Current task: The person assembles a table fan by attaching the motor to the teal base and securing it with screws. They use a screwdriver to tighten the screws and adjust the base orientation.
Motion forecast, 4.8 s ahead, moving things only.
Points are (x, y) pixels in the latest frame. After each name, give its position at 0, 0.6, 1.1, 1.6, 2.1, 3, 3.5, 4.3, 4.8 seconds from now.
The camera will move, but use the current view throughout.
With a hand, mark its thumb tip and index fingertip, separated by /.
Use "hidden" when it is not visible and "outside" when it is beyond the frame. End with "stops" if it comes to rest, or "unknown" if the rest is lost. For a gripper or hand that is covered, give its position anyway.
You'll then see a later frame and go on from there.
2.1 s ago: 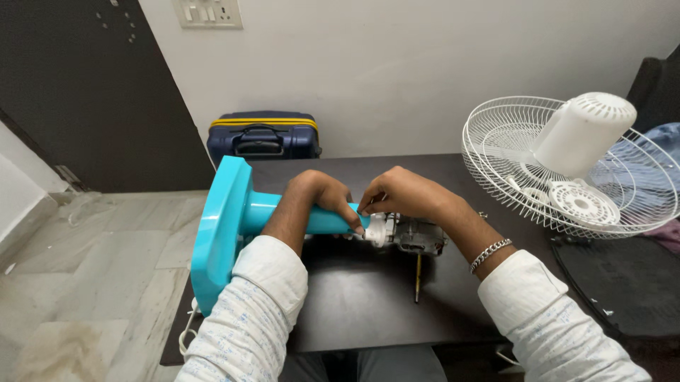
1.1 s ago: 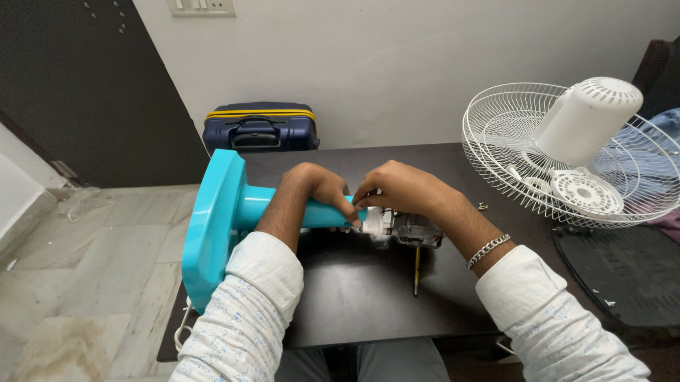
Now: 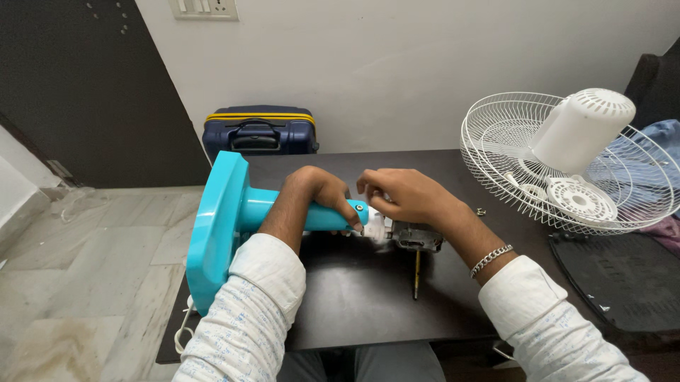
teal fan base: (243, 211) (243, 211) (244, 210) (243, 210) (241, 211) (243, 191) (244, 196) (244, 214) (251, 218)
metal fan motor: (416, 235) (416, 235) (416, 235) (416, 235) (416, 235) (449, 212) (445, 232) (437, 236) (433, 240)
white wing knob: hidden hidden hidden hidden hidden hidden (368, 178) (363, 202) (364, 213)
small metal nut: (359, 207) (359, 207) (359, 207) (359, 207) (359, 207) (371, 183) hidden hidden hidden
left hand: (357, 232)/(343, 227) (355, 232)/(342, 224) (356, 231)/(344, 226) (356, 233)/(343, 226) (356, 232)/(339, 227) (359, 212)/(362, 165) (361, 225)/(367, 195) (361, 234)/(370, 214) (360, 234)/(372, 221)
right hand: (373, 199)/(365, 190) (378, 200)/(365, 194) (377, 197)/(358, 193) (371, 199)/(363, 196) (395, 176)/(413, 163) (426, 245)/(477, 172) (431, 263)/(460, 221) (439, 262)/(438, 254) (452, 267)/(438, 257)

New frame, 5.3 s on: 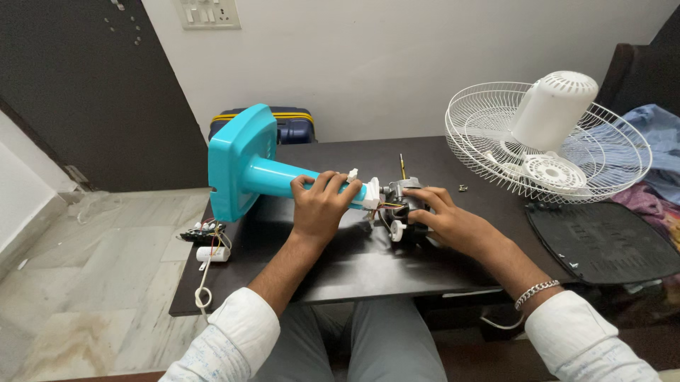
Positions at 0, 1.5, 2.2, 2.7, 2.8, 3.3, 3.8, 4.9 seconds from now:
yellow screwdriver: hidden (488, 242) (493, 250) (477, 220) stops
left hand: (350, 189)/(355, 181) (342, 189)/(347, 191) (343, 192)/(347, 193) (343, 193)/(347, 193) (343, 193)/(348, 191) (342, 191)/(344, 187) stops
right hand: (429, 232)/(408, 217) (382, 201)/(383, 189) (482, 249)/(491, 238) (438, 194)/(442, 183) (410, 186)/(410, 175) (341, 177)/(347, 168) (348, 179)/(344, 171) (347, 181)/(341, 171)

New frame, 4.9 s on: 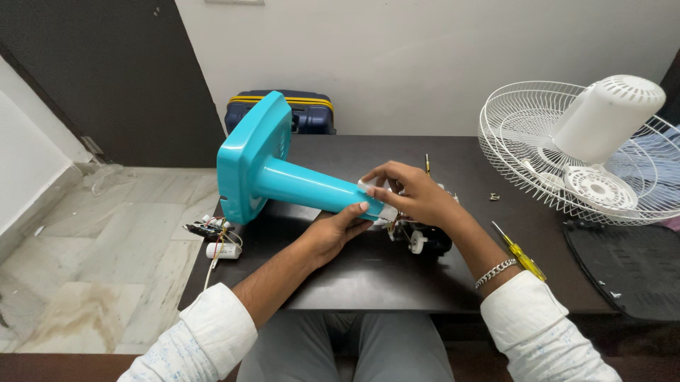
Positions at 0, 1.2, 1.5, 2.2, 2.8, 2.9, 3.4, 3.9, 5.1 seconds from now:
teal fan base: (272, 178) (272, 179) (271, 179) (267, 179) (264, 180) (265, 180) (261, 181) (260, 184) (256, 186)
metal fan motor: (430, 227) (430, 227) (430, 227) (430, 227) (438, 226) (439, 223) (432, 238) (432, 232) (427, 245)
white wing knob: (367, 187) (371, 188) (368, 186) (369, 197) (367, 202) (368, 200) hidden hidden (365, 212)
left hand: (365, 203)/(363, 197) (365, 203)/(364, 197) (365, 203)/(364, 196) (363, 209)/(367, 198) (363, 214)/(368, 205) (363, 214)/(367, 207) (362, 215)/(368, 202) (359, 215)/(366, 199) (368, 226)/(362, 194)
right hand: (371, 193)/(365, 181) (377, 196)/(358, 184) (368, 195)/(363, 176) (373, 209)/(354, 191) (354, 214)/(352, 190) (351, 207)/(356, 187) (369, 222)/(350, 202) (384, 211)/(351, 205) (370, 235)/(372, 202)

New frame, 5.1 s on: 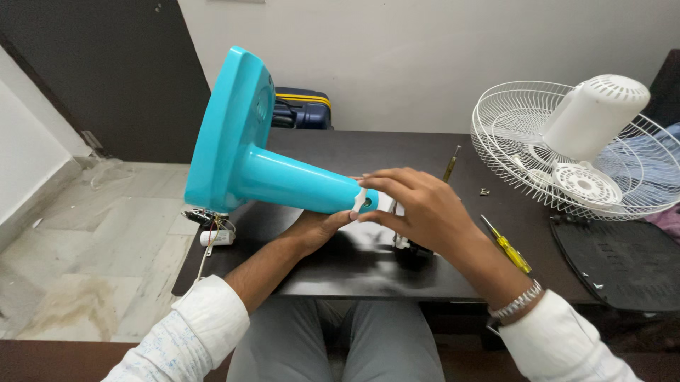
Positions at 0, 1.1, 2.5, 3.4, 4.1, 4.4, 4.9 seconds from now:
metal fan motor: (419, 233) (429, 216) (421, 226) (421, 228) (423, 231) (432, 223) (446, 211)
yellow screwdriver: (507, 245) (480, 205) (412, 204) (404, 205) (398, 194) (390, 193) (386, 202)
left hand: (361, 213)/(356, 185) (360, 213)/(360, 184) (359, 211)/(363, 197) (360, 214)/(361, 197) (361, 213)/(360, 194) (360, 215)/(362, 190) (361, 213)/(364, 188)
right hand: (363, 219)/(365, 187) (456, 208)/(458, 207) (395, 208)/(404, 192) (386, 208)/(396, 195) (386, 204)/(393, 181) (391, 198)/(395, 167) (396, 208)/(390, 183)

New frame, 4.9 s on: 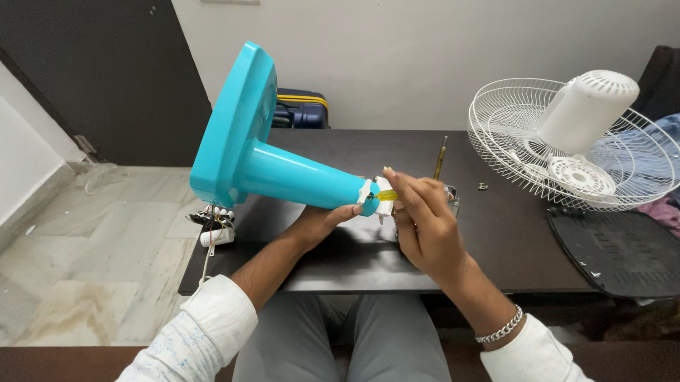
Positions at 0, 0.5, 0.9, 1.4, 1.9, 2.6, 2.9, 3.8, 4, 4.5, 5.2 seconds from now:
metal fan motor: (444, 205) (431, 201) (437, 202) (438, 202) (436, 203) (435, 204) (437, 203) (433, 196) (433, 194) (436, 192) (438, 198)
yellow screwdriver: (387, 195) (375, 205) (386, 203) (384, 209) (378, 214) (391, 211) (396, 210) (373, 194) (373, 188) (382, 182) (377, 193)
right hand: (396, 202)/(390, 176) (372, 226)/(368, 213) (398, 215)/(392, 189) (379, 213)/(382, 192) (368, 220)/(367, 196) (382, 230)/(376, 206) (379, 220)/(375, 202) (359, 216)/(364, 200) (373, 207)/(373, 180) (393, 189)/(384, 168) (378, 198)/(375, 182)

